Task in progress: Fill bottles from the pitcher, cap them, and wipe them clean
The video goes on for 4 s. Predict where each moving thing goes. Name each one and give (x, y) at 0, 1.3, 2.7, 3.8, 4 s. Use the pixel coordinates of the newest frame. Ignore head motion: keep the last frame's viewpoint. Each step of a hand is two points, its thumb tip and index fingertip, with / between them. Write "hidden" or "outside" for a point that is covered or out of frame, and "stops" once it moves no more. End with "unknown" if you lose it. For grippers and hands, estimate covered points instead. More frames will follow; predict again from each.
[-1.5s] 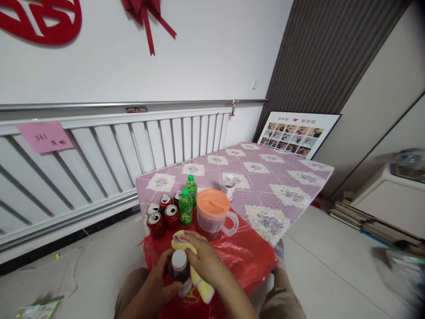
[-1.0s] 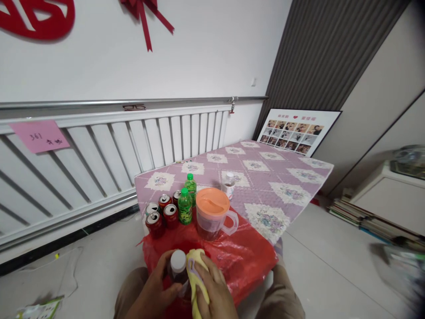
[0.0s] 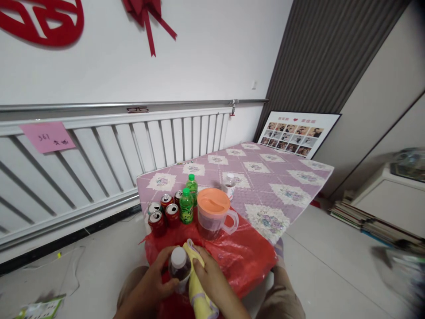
yellow cloth: (197, 282) (200, 279) (199, 277) (193, 272) (196, 276)
left hand: (176, 283)/(182, 249) (183, 281)/(177, 238) (180, 282)/(174, 259) (177, 286)/(179, 255) (176, 287)/(179, 256)
right hand: (194, 257)/(189, 242) (192, 253)/(184, 243) (203, 274)/(195, 252) (194, 260)/(187, 241) (194, 255)/(188, 242)

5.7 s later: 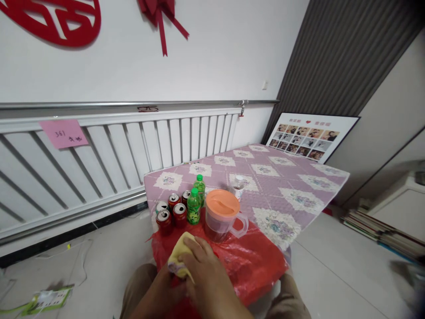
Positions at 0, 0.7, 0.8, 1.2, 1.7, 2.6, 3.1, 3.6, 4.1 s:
yellow cloth: (183, 257) (189, 262) (192, 265) (202, 275) (207, 281) (211, 279) (204, 271) (205, 284) (201, 284)
left hand: (190, 283)/(194, 263) (190, 284)/(193, 258) (189, 286)/(192, 255) (184, 291)/(190, 256) (185, 287)/(190, 255) (187, 286)/(176, 250) (182, 286)/(191, 254) (182, 287)/(191, 254) (178, 287)/(191, 254)
right hand: (192, 276)/(175, 259) (197, 283)/(181, 264) (197, 263)/(183, 243) (208, 274)/(197, 249) (211, 296)/(200, 272) (215, 278)/(208, 257) (208, 272)/(197, 250) (204, 266)/(197, 249) (203, 268)/(200, 250)

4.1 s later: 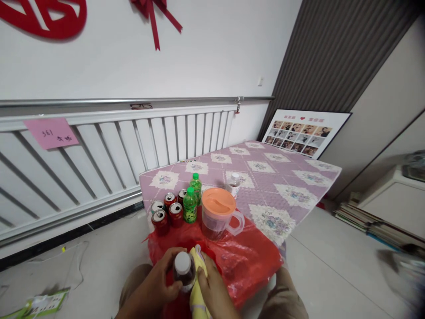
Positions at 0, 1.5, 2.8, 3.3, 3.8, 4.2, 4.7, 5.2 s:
yellow cloth: (198, 283) (200, 282) (200, 281) (196, 276) (200, 280) (200, 286) (197, 271) (199, 275)
left hand: (173, 287)/(187, 254) (175, 284)/(185, 253) (175, 285)/(185, 252) (175, 285)/(185, 252) (173, 280)/(189, 248) (180, 283)/(188, 244) (188, 277)/(189, 247) (188, 279)/(187, 248)
right hand: (200, 266)/(197, 249) (201, 266)/(195, 247) (198, 259)/(192, 245) (200, 261)/(197, 241) (203, 266)/(201, 245) (201, 270)/(198, 251) (198, 255)/(187, 236) (202, 264)/(190, 245)

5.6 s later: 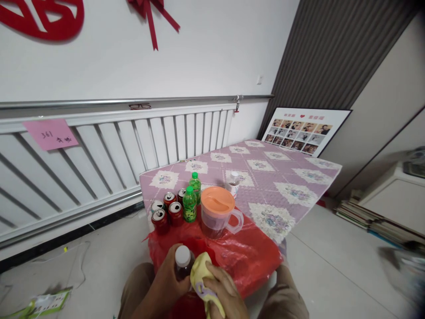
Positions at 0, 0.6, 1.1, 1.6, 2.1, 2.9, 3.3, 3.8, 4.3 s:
yellow cloth: (203, 280) (188, 264) (196, 274) (201, 278) (201, 277) (200, 277) (199, 282) (196, 275) (197, 276)
left hand: (190, 275)/(188, 251) (192, 274)/(189, 250) (191, 277)/(190, 250) (184, 280)/(188, 251) (177, 283)/(182, 242) (175, 289)/(188, 254) (177, 289)/(187, 255) (180, 282)/(181, 252) (174, 286)/(186, 252)
right hand: (216, 301)/(201, 281) (181, 248)/(173, 235) (198, 265)/(191, 247) (197, 252)/(189, 242) (199, 260)/(192, 242) (197, 254)/(189, 239) (196, 260)/(191, 249) (198, 257)/(195, 240) (198, 258)/(193, 242)

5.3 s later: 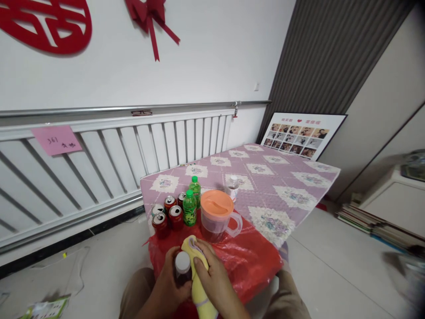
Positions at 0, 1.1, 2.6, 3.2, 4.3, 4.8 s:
yellow cloth: (198, 276) (202, 287) (203, 283) (201, 286) (198, 281) (195, 273)
left hand: (186, 281)/(180, 248) (176, 291)/(185, 256) (183, 287)/(176, 250) (186, 283)/(179, 253) (190, 272)/(182, 247) (183, 278)/(180, 246)
right hand: (197, 257)/(192, 241) (197, 262)/(191, 251) (201, 266)/(198, 252) (203, 275)/(200, 257) (201, 283)/(196, 260) (201, 296)/(187, 270)

